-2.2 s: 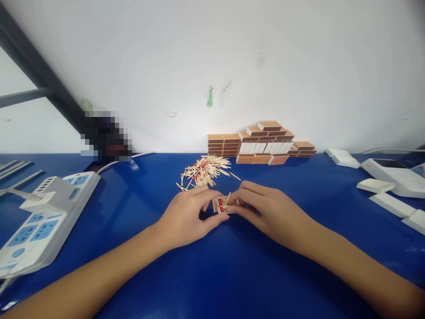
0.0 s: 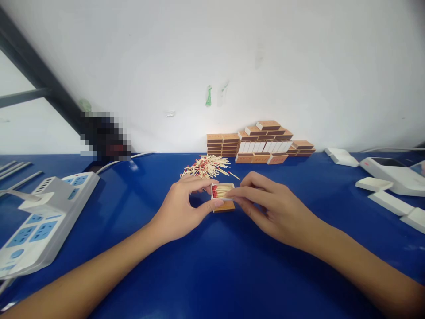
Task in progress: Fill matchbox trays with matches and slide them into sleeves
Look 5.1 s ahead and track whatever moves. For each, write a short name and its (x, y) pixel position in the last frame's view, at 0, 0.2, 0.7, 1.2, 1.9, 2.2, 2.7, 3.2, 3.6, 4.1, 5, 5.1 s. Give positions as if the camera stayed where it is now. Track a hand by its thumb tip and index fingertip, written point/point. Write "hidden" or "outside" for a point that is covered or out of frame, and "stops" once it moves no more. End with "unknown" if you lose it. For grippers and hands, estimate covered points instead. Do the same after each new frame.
red-tipped match: (234, 175) (234, 175) (234, 175) (232, 175) (224, 187) hidden hidden hidden hidden hidden hidden hidden
left hand: (228, 202)/(226, 187) (226, 200)/(224, 186) (224, 201)/(222, 186) (221, 200)/(220, 186) (222, 202)/(221, 191) (221, 201)/(220, 187) (223, 203)/(221, 189) (223, 201)/(221, 185) (220, 199)/(218, 184) (225, 206)/(224, 191) (221, 198)/(217, 188) (220, 196)/(216, 188)
right hand: (242, 200)/(229, 199) (242, 201)/(227, 198) (244, 195)/(232, 192) (237, 176)/(241, 179) (238, 187)/(235, 191) (246, 180)/(245, 183) (244, 182)/(242, 185) (243, 184)/(241, 187) (243, 185)/(241, 188) (238, 197)/(226, 194) (249, 172)/(253, 180) (252, 170)/(256, 178)

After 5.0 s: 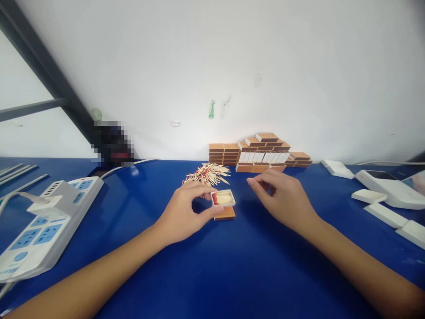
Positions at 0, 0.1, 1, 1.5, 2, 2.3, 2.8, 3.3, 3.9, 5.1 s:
white matchbox tray: (223, 198) (222, 195) (215, 188) (222, 195) (216, 186) (218, 188) (221, 194) (225, 202) (210, 179) (214, 192)
orange matchbox sleeve: (224, 213) (224, 213) (224, 213) (224, 213) (224, 213) (224, 213) (224, 213) (224, 213) (224, 213) (233, 188)
red-tipped match: (224, 181) (224, 181) (229, 179) (223, 190) hidden hidden hidden hidden hidden hidden
left hand: (223, 205)/(219, 195) (222, 204)/(218, 195) (216, 197)/(212, 186) (222, 205)/(219, 191) (216, 196)/(214, 183) (219, 199)/(217, 185) (222, 204)/(220, 188) (226, 210)/(225, 196) (209, 187)/(207, 177) (212, 200)/(214, 187)
right hand: (251, 180)/(254, 189) (253, 179)/(257, 187) (236, 182)/(240, 187) (234, 197)/(233, 200) (239, 188)/(237, 192) (235, 195)/(229, 193) (231, 201)/(231, 200) (230, 203)/(229, 206) (229, 214)/(229, 198) (237, 195)/(232, 180)

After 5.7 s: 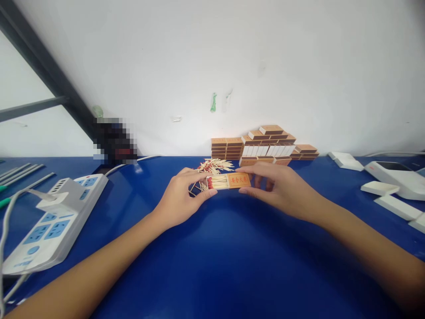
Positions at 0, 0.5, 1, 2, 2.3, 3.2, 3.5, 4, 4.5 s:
orange matchbox sleeve: (239, 180) (235, 180) (223, 196) (210, 146) (225, 133) (235, 137) stops
orange matchbox sleeve: (306, 148) (306, 148) (306, 148) (306, 148) (306, 148) (308, 147) (309, 149) (293, 159) (246, 204)
left hand: (215, 191)/(216, 176) (217, 194)/(218, 176) (228, 216)/(225, 177) (209, 156)/(210, 145) (222, 140)/(220, 132) (206, 176)/(206, 174) (201, 180)/(202, 177) (225, 205)/(222, 182) (225, 206)/(225, 200)
right hand: (241, 189)/(236, 174) (238, 188)/(234, 171) (228, 208)/(216, 180) (271, 175)/(264, 175) (267, 176)/(263, 182) (300, 150)/(311, 141) (300, 152)/(309, 149) (288, 171)/(298, 160) (245, 199)/(243, 201)

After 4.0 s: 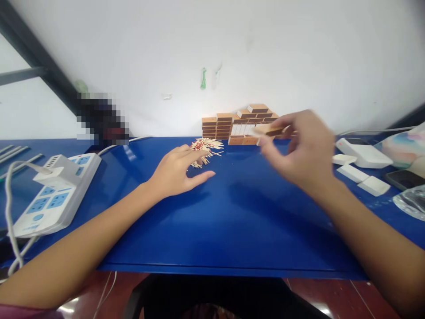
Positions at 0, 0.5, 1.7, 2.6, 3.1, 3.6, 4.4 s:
orange matchbox sleeve: (269, 128) (230, 171) (212, 178) (209, 172) (212, 177) (213, 177) hidden
white matchbox tray: (344, 159) (344, 159) (344, 159) (344, 159) (344, 159) (299, 165) (211, 174)
left hand: (212, 173)/(210, 155) (213, 175)/(213, 171) (212, 187)/(208, 178) (210, 180)/(206, 171) (211, 185)/(209, 172) stops
right hand: (265, 140)/(274, 131) (230, 168)/(228, 170) (205, 160)/(210, 164) (239, 166)/(243, 169) (291, 134)/(302, 135) unknown

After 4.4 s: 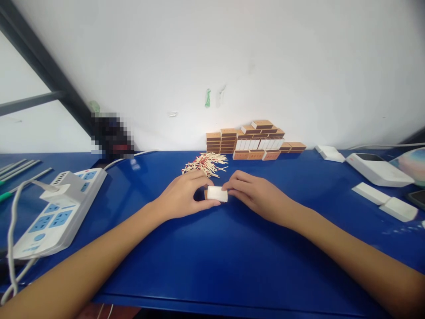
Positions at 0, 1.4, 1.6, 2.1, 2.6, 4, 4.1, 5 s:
white matchbox tray: (217, 194) (224, 199) (224, 199) (226, 201) (224, 198) (221, 197) (225, 205) (221, 198)
red-tipped match: (244, 182) (244, 182) (244, 182) (242, 180) (224, 187) hidden hidden hidden
left hand: (218, 204)/(216, 190) (225, 210)/(219, 197) (226, 210)/(219, 197) (227, 212)/(220, 198) (226, 209)/(219, 197) (224, 209)/(215, 198) (226, 214)/(218, 202) (223, 209)/(214, 199)
right hand: (235, 190)/(224, 192) (236, 189)/(238, 194) (242, 182)/(245, 184) (241, 180)/(241, 181) (230, 187)/(227, 190) (226, 178)/(227, 181) (224, 179)/(227, 180) (223, 171)/(227, 174)

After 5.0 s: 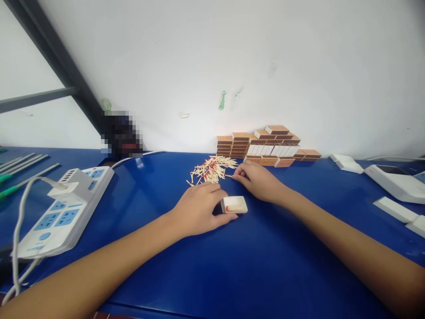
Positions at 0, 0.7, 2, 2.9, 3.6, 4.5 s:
white matchbox tray: (234, 205) (236, 205) (238, 212) (222, 189) (227, 196) (228, 197)
left hand: (236, 216)/(225, 205) (237, 216)/(227, 204) (241, 226)/(230, 213) (224, 199)/(210, 196) (230, 206)/(215, 201) (231, 208)/(220, 200)
right hand: (234, 176)/(238, 179) (233, 174)/(238, 180) (223, 168)/(231, 174) (230, 171)/(238, 176) (230, 194)/(237, 199) (235, 194)/(238, 198)

